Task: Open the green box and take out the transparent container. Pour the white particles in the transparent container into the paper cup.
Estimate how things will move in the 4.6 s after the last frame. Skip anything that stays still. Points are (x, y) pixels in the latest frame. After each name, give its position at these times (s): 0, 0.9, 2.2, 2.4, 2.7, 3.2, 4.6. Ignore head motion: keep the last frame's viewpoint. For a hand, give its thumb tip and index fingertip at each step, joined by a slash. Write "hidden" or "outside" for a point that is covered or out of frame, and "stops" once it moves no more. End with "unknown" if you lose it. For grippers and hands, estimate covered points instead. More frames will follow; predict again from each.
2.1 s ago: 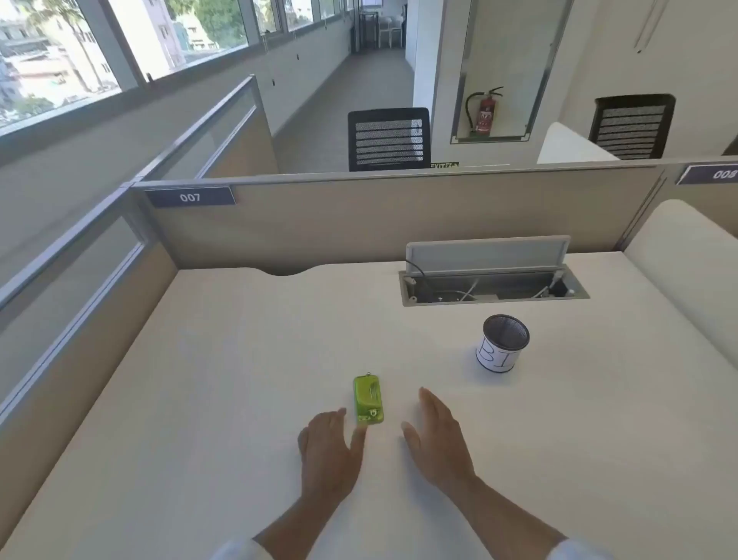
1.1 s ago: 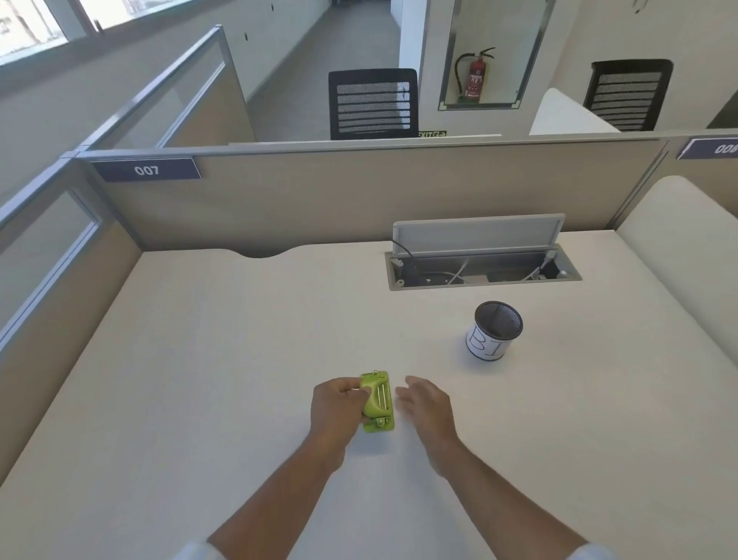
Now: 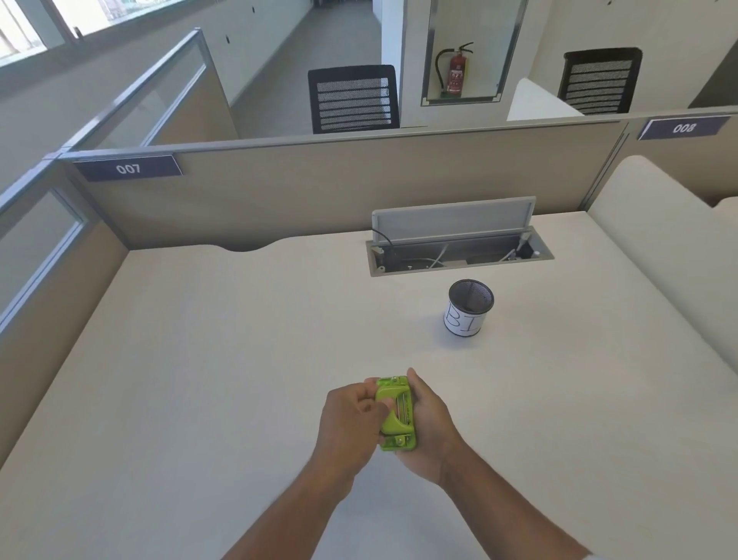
green hole punch: (395, 413) (394, 410) (326, 381) (322, 386) (323, 390) (324, 385) (322, 365)
transparent plastic tray: hidden hidden (408, 405) (410, 405) (410, 406) (412, 406) (448, 360)
white paper bits: hidden hidden (409, 404) (411, 404) (412, 404) (415, 404) (450, 358)
left hand: (386, 403)/(401, 400) (385, 400)/(398, 396) (337, 366)/(332, 370) (335, 373)/(328, 379) (337, 379)/(321, 389) (336, 372)/(321, 380) (437, 333)/(435, 343)
right hand: (406, 371)/(366, 386) (411, 372)/(367, 385) (421, 365)/(379, 378) (424, 366)/(382, 379) (424, 366)/(382, 378) (426, 366)/(385, 379) (458, 328)/(442, 342)

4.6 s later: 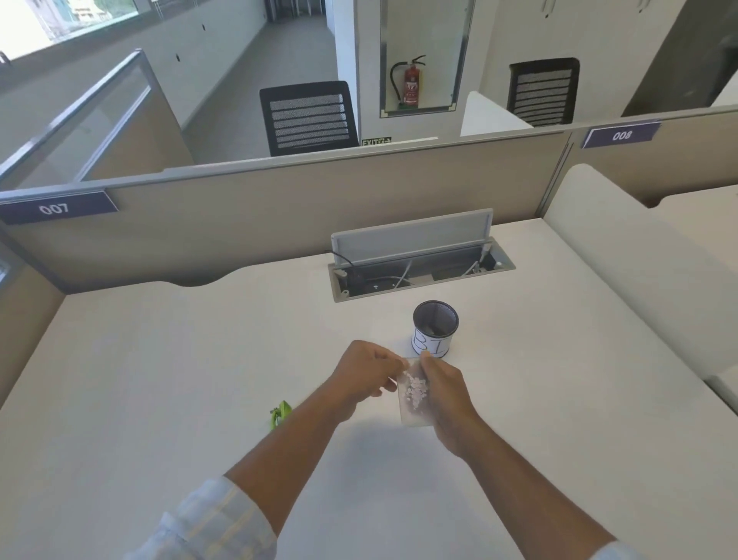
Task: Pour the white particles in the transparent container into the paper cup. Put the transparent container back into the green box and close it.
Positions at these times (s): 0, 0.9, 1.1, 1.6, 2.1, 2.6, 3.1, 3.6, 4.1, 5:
transparent plastic tray: (415, 394) (429, 294) (433, 301) (438, 303) (439, 307) (438, 311) (438, 312) (438, 313) (433, 306) (396, 350)
white paper bits: (416, 391) (430, 300) (434, 311) hidden hidden hidden hidden hidden hidden hidden
left hand: (401, 366)/(401, 375) (419, 281)/(419, 287) (423, 284)/(424, 289) (429, 286)/(431, 288) (427, 291)/(428, 290) (423, 300)/(428, 301) (422, 304)/(426, 300) (423, 309)/(426, 303) (414, 298)/(416, 295) (373, 326)/(377, 333)
right hand: (422, 358)/(407, 374) (455, 316)/(440, 314) (452, 319)/(437, 315) (449, 323)/(436, 312) (449, 327)/(450, 304) (441, 329)/(455, 302) (437, 329)/(465, 303) (438, 331)/(463, 304) (442, 332)/(470, 306) (427, 333)/(384, 348)

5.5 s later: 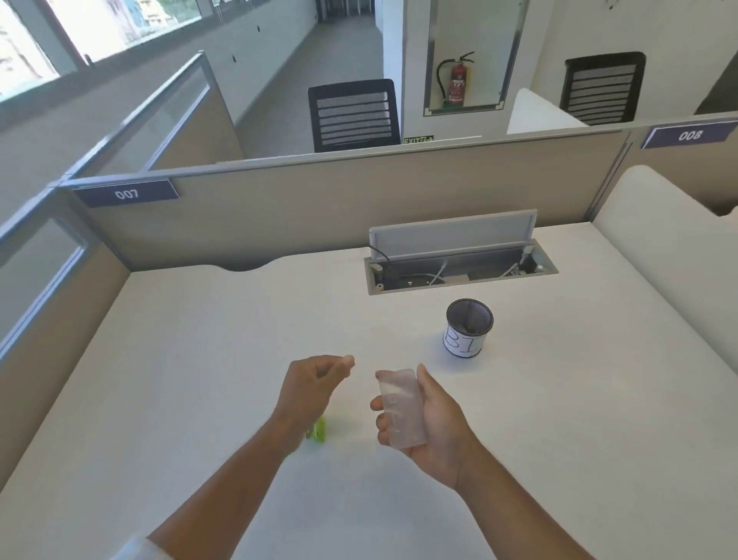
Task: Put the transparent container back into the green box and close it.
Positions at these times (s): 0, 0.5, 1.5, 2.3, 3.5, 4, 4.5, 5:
green hole punch: (317, 428) (317, 428) (352, 407) (383, 412) (355, 411) (346, 401) (344, 410) (364, 425)
transparent plastic tray: (402, 408) (382, 422) (386, 415) hidden hidden hidden hidden hidden
left hand: (349, 357)/(353, 368) (315, 454)/(298, 385) (359, 445)/(348, 378) (371, 443)/(373, 380) (335, 392)/(341, 395) (333, 402)/(343, 397) (338, 419)/(345, 409) (353, 434)/(356, 424)
right hand: (410, 365)/(370, 383) (390, 380)/(352, 398) (392, 378)/(349, 390) (389, 372)/(360, 381) (372, 395)/(350, 408) (370, 418)/(359, 418) (361, 410)/(367, 401) (350, 432)/(374, 429)

